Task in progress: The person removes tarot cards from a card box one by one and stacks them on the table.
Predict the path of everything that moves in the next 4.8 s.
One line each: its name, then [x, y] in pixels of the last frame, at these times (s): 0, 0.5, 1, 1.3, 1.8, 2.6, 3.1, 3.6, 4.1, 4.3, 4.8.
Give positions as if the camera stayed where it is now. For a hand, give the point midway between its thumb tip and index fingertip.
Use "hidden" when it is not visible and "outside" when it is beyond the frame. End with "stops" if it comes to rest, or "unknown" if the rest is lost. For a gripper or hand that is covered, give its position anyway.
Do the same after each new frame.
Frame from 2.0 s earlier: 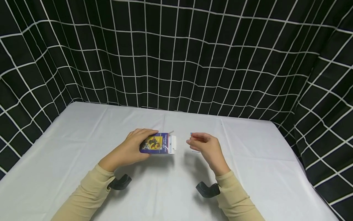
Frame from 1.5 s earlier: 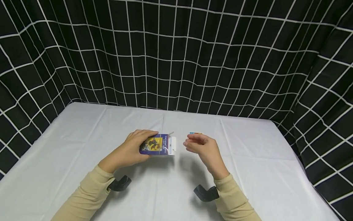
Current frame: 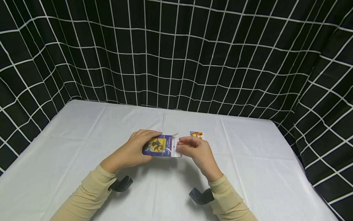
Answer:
white card with red-robed figure and text: [173, 146] [174, 146] [175, 147] [175, 147] [175, 146] [176, 145] [177, 145] [181, 145] [183, 146] [184, 146] [187, 145]
right hand: [186, 141] [185, 140] [185, 141] [188, 139] [189, 138] [194, 137] [197, 136] [200, 136] [204, 139] [205, 139] [208, 141]

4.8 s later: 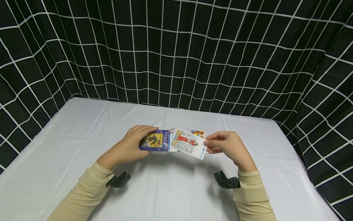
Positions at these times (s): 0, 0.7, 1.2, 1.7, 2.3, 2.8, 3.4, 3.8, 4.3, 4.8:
white card with red-robed figure and text: [189, 144] [191, 141] [196, 133] [197, 132] [198, 134] [200, 135] [199, 138] stops
right hand: [210, 140] [212, 139] [215, 138] [214, 139] [210, 141] [211, 143] [210, 145] [210, 146] stops

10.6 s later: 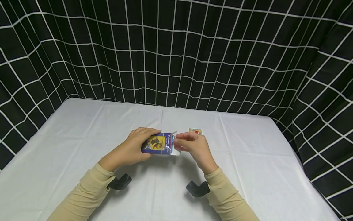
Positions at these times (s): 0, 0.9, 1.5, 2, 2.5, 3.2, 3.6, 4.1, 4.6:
purple tarot card box: [157, 143] [156, 142] [155, 142] [153, 140] [152, 139] stops
tarot card with yellow figure, wands and blue sky: [172, 144] [173, 144] [173, 143] [176, 141] [179, 140] [182, 141] [183, 142] stops
right hand: [183, 136] [186, 134] [189, 134] [194, 132] [197, 131] [202, 132] [204, 135] [204, 142] [206, 143]

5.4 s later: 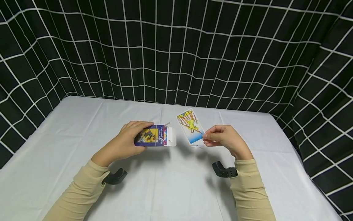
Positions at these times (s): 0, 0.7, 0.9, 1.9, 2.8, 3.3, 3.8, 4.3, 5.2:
tarot card with yellow figure, wands and blue sky: [190, 126] [199, 127] [199, 129] [197, 133] [196, 135] [197, 136] [197, 136] [194, 132] [194, 132]
right hand: [209, 135] [211, 135] [210, 136] [208, 139] [208, 144] [208, 144] [208, 145] [209, 135] [194, 132]

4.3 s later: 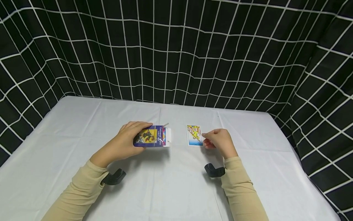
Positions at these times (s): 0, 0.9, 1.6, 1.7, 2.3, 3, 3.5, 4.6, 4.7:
purple tarot card box: [148, 136] [150, 137] [151, 138] [151, 138] [153, 140] [154, 142] [155, 142] [151, 138] [151, 138]
tarot card with angel and red cross flag: [164, 136] [165, 138] [166, 139] [166, 139] [169, 140] [170, 142] [172, 144] [176, 140] [177, 139]
right hand: [208, 135] [192, 131] [187, 131] [186, 131] [183, 134] [181, 134] [181, 135] [193, 130] [195, 130]

